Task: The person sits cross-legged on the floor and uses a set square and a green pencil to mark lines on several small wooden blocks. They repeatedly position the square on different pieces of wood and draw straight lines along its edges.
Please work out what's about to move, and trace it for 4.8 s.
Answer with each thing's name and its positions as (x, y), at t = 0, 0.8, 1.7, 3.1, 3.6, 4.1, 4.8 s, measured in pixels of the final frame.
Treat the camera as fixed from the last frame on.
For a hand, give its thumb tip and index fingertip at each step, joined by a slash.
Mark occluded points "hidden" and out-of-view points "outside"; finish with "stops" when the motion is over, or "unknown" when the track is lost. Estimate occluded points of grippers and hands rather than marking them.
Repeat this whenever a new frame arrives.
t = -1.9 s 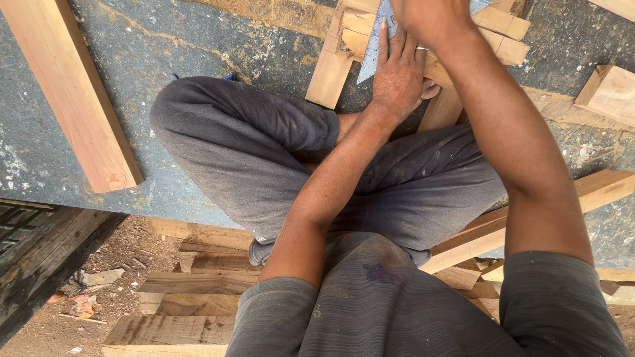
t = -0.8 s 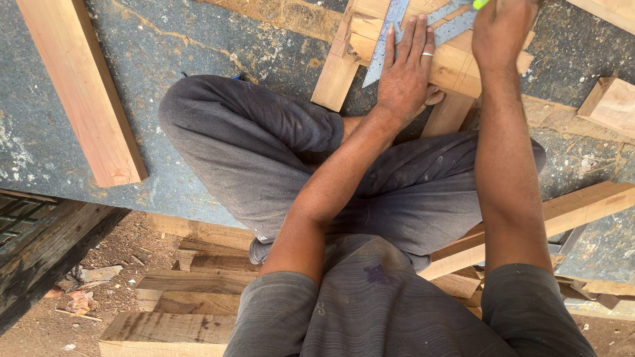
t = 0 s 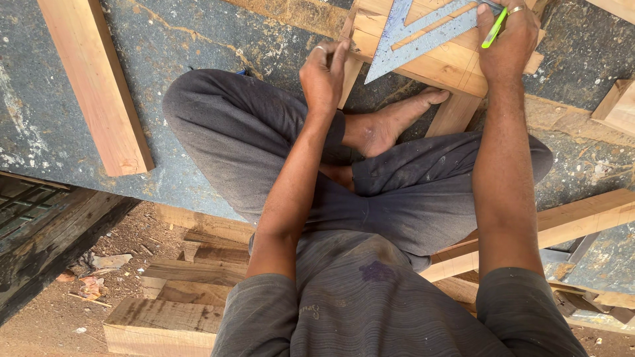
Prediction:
blue metal triangular set square: (412, 25) (387, 13) (387, 9) (391, 18) (407, 19) outside (494, 105)
green pencil: (494, 28) (467, 19) outside hidden (598, 116) (585, 117) (550, 120)
short wooden block: (422, 67) (436, 83) stops
short wooden block: (432, 52) (440, 64) stops
short wooden block: (456, 42) (443, 39) (447, 50) stops
short wooden block: (451, 15) (444, 13) (444, 26) stops
left hand: (342, 47)/(338, 47) (428, 68)/(424, 34) (433, 65)/(424, 33) (431, 73)/(424, 42) (401, 56)/(389, 18) (351, 12)/(332, 15) (467, 97)/(455, 85)
right hand: (485, 12)/(493, 5) outside outside outside (596, 83)/(588, 85) (585, 85)/(579, 80) (524, 107)/(519, 95)

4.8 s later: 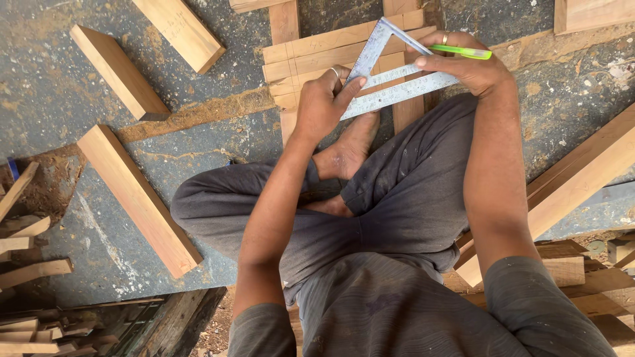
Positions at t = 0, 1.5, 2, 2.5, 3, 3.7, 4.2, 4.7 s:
blue metal triangular set square: (395, 71) (499, 16) (500, 14) outside outside (516, 2) (512, 7) (512, 5)
green pencil: (459, 51) (551, 24) (551, 24) (548, 26) (564, 36) (554, 32) stops
short wooden block: (342, 89) (338, 44) (341, 52) (354, 66) (355, 29) (355, 29) hidden hidden
short wooden block: (342, 73) (340, 25) (340, 27) (354, 43) (354, 16) (354, 16) hidden hidden
short wooden block: (345, 57) (345, 57) (345, 57) (345, 57) (345, 5) (345, 1) (355, 17) hidden
short wooden block: (342, 38) (342, 38) (342, 38) (342, 38) outside outside outside outside
left hand: (359, 82)/(349, 77) (335, 61)/(332, 3) (335, 65)/(332, 20) (340, 84)/(338, 30) (347, 44)/outside (332, 48)/outside (327, 36)/outside (350, 22)/outside
right hand: (423, 57)/(418, 47) outside outside outside outside outside outside outside

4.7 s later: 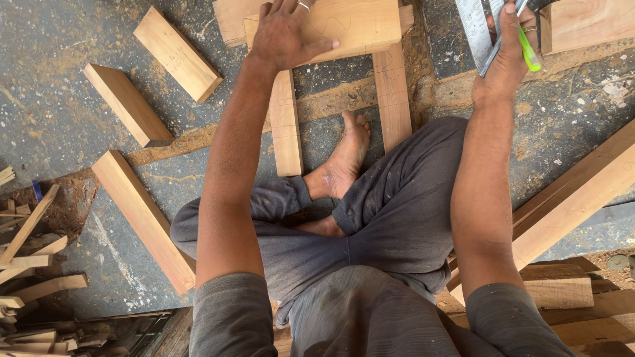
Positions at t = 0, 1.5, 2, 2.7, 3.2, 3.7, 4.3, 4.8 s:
blue metal triangular set square: (486, 26) (363, 75) (376, 83) (323, 59) (332, 45) (330, 47) (337, 49) (337, 46)
green pencil: (527, 50) (368, 114) (379, 132) (349, 114) (403, 112) (422, 43) stops
short wooden block: (332, 26) (342, 55) (343, 52) (343, 52) (343, 52) (338, 45) stops
left hand: (332, 49)/outside (336, 15)/(319, 27) (337, 9)/(325, 14) (326, 89)/(307, 35) (322, 104)/(312, 31) (324, 93)/(314, 31) (329, 92)/(318, 29) (324, 89)/(317, 56)
right hand: (509, 13)/(509, 16) (356, 91)/(346, 77) (369, 108)/(359, 106) (331, 93)/(323, 87) (365, 102)/(354, 107) (404, 26)/(399, 27) (395, 34)/(400, 29) (397, 34)/(403, 26)

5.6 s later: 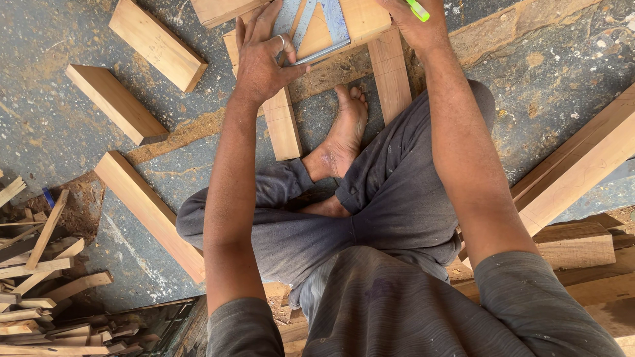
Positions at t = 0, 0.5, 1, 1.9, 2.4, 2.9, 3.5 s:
green pencil: (417, 9) (420, 11) (425, 14) (428, 19) (430, 24) (434, 30) (380, 23)
short wooden block: (320, 25) (321, 27) (323, 29) (325, 29) (324, 30) (314, 37) (314, 37)
left hand: (307, 71)/(288, 66) (310, 69)/(290, 64) (312, 70)/(292, 63) (312, 71)/(293, 63) (313, 69)/(294, 54) (312, 72)/(300, 30) (312, 71)/(297, 29)
right hand: (383, 1)/outside (387, 5)/outside (393, 7)/(403, 1) (395, 13)/(396, 19) (394, 15)/(401, 13) (394, 20)/(382, 20) (372, 31)/(373, 27)

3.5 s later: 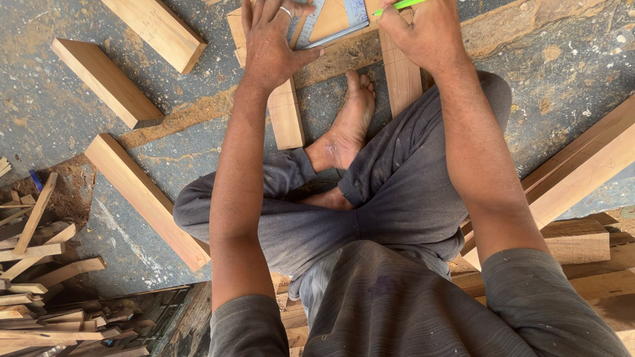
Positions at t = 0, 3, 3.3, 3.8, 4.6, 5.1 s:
blue metal triangular set square: (330, 15) (333, 21) (330, 8) (345, 57) stops
green pencil: (399, 6) hidden outside (434, 15) (409, 41) (403, 44)
left hand: (322, 55)/(308, 9) (321, 51)/(304, 42) (319, 58)/(301, 50) (371, 123)/(360, 108) (362, 125)/(356, 110) (362, 125)/(363, 117)

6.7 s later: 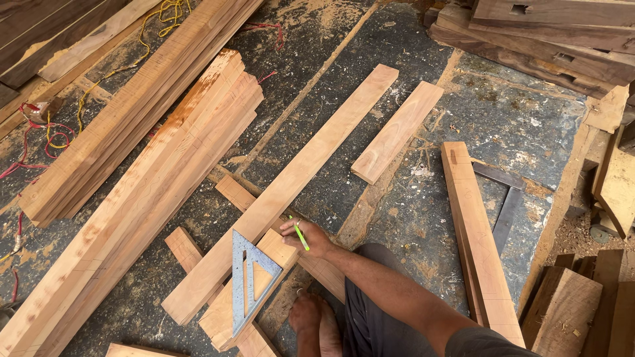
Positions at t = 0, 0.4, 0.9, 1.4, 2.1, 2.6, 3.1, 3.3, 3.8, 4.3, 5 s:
blue metal triangular set square: (250, 278) (250, 278) (250, 278) (250, 278) (250, 278) (250, 278) (250, 278) (250, 278) (250, 278) (250, 278) (229, 255)
green pencil: (300, 235) (300, 235) (298, 234) (298, 232) (291, 230) (295, 229) (297, 230) (298, 230) (298, 228) (300, 223) (290, 209)
left hand: (313, 292)/(306, 296) (319, 293)/(310, 293) (320, 295)/(311, 295) (315, 290)/(310, 293) (317, 284)/(313, 272) (315, 282)/(309, 287) (315, 288)/(311, 289) (316, 288)/(312, 288) (316, 288)/(312, 289) (314, 284)/(299, 277) (255, 279)/(226, 264)
right hand: (283, 240)/(284, 228) (283, 241)/(284, 228) (282, 241)/(283, 228) (282, 239)/(283, 226) (277, 235)/(276, 223) (279, 235)/(279, 222) (280, 235)/(281, 222) (281, 235)/(282, 222) (282, 234)/(283, 222) (283, 229)/(283, 216) (272, 217)/(272, 203)

